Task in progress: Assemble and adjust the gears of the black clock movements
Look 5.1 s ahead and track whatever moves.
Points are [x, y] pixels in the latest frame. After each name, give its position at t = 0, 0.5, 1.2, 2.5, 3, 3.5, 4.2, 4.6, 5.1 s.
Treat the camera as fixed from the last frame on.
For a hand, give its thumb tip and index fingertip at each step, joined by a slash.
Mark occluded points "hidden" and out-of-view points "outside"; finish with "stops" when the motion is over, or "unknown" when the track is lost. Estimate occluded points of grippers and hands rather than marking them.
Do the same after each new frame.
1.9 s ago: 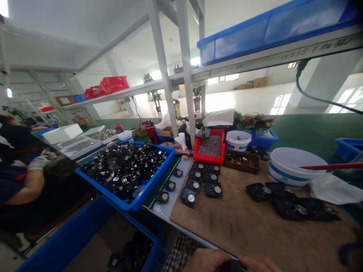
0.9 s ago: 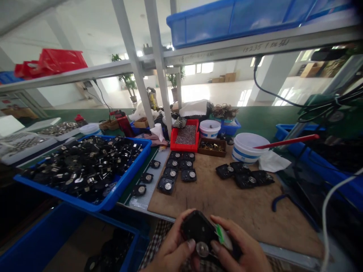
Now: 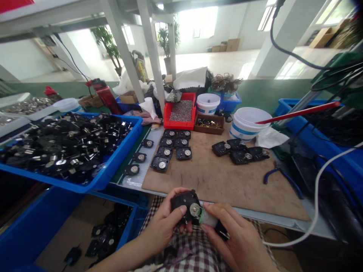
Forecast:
black clock movement with metal wheel: [187, 207] [187, 206] [187, 204] [186, 201] [186, 202] [188, 198] [185, 197] stops
green-tipped corded hand tool: [210, 220] [210, 218] [209, 216] [203, 211] [203, 210] [211, 206] [203, 205] stops
left hand: [187, 206]/[187, 193] [188, 205]/[187, 193] [191, 205]/[188, 191] [188, 198]/[186, 191] [187, 197]/[185, 190] [188, 194]/[186, 187] [188, 193]/[185, 187] [189, 192]/[184, 184] [188, 192]/[184, 184]
right hand: [209, 225]/[202, 209] [208, 223]/[202, 208] [207, 208]/[207, 225] [201, 207]/[200, 217] [202, 205]/[201, 218] [210, 202]/[199, 203] [203, 208]/[198, 195] stops

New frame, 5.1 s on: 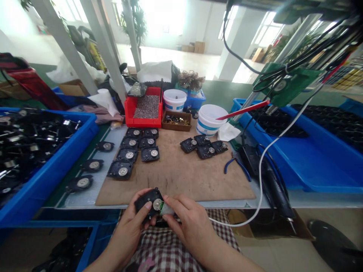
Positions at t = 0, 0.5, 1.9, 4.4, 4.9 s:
right hand: [167, 217]/[162, 200] [168, 215]/[162, 202] [168, 209]/[168, 219] [170, 206]/[167, 213] [171, 206]/[168, 210]

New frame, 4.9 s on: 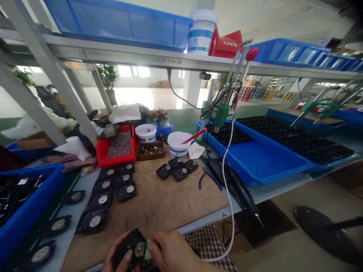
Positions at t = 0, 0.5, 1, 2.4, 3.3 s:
black clock movement with metal wheel: [128, 256] [127, 261] [126, 266] [122, 264] [123, 257]
green-tipped corded hand tool: [150, 251] [147, 258] [150, 265] [145, 260] [145, 256]
right hand: [152, 246]/[151, 252] [151, 252]/[148, 259] [148, 258]/outside [145, 267]/[139, 249] [143, 267]/[138, 245]

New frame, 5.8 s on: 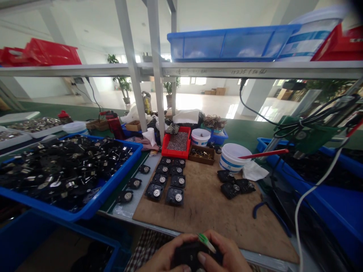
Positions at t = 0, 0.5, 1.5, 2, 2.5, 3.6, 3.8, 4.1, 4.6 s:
black clock movement with metal wheel: [192, 257] [184, 244] [184, 245] [183, 244] [183, 241] [182, 236] [183, 236] [184, 235] [196, 171]
green-tipped corded hand tool: [209, 245] [205, 258] [205, 260] [204, 258] [204, 256] [202, 252] [202, 251] [204, 250] [253, 192]
left hand: [190, 271]/[198, 239] [185, 247]/[185, 225] [186, 245]/[184, 226] [184, 246]/[183, 226] [184, 243]/[183, 224] [184, 233]/[183, 222] [184, 233]/[183, 221] [185, 232]/[184, 220] [199, 170]/[198, 168]
right hand: [201, 249]/[197, 247] [204, 268]/[199, 242] [205, 267]/[198, 243] [205, 266]/[198, 243] [202, 249]/outside [203, 248]/[203, 267] [203, 247]/[203, 265] [203, 244]/[204, 264] [242, 189]/[241, 189]

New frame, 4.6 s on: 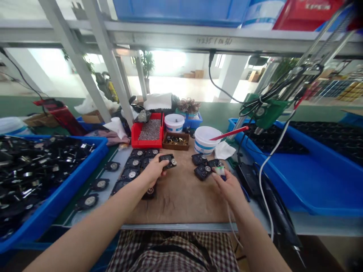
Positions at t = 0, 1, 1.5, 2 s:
black clock movement with metal wheel: [202, 172] [171, 224] [166, 236] [161, 251]
green-tipped corded hand tool: [220, 172] [184, 228] [182, 230] [181, 234]
left hand: [170, 159]/[169, 157] [157, 223]/[165, 206] unknown
right hand: [210, 171]/[210, 171] [182, 231]/[178, 221] unknown

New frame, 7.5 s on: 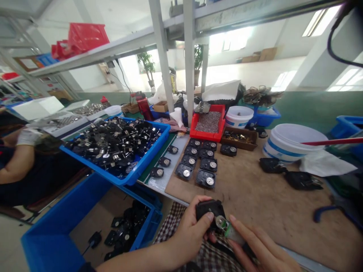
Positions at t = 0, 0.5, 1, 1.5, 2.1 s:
right hand: [238, 246]/[227, 225] [241, 234]/[230, 227] [237, 227]/[231, 241] [239, 227]/[235, 241] [237, 226]/[236, 242]

